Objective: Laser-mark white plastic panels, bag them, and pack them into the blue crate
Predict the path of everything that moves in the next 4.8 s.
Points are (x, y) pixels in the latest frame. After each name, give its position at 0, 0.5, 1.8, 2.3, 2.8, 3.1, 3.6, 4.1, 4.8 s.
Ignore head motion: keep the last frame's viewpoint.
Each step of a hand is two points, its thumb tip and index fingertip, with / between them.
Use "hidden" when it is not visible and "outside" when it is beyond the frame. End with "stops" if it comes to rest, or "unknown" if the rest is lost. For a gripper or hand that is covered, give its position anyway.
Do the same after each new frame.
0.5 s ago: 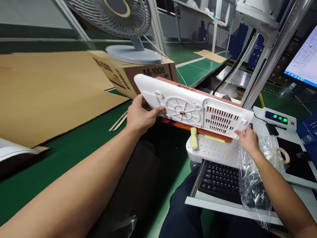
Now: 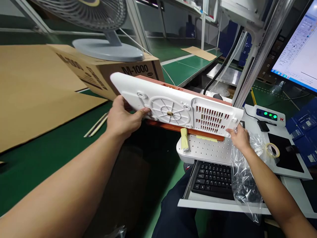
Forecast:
white plastic vented panel: (186, 109) (193, 114) stops
clear plastic bag: (249, 172) (273, 201) outside outside outside outside outside outside (260, 234)
left hand: (149, 110)/(135, 98) (157, 132)/(139, 124) (270, 233)/(270, 214) unknown
right hand: (228, 129)/(233, 125) (258, 136)/(265, 129) outside unknown

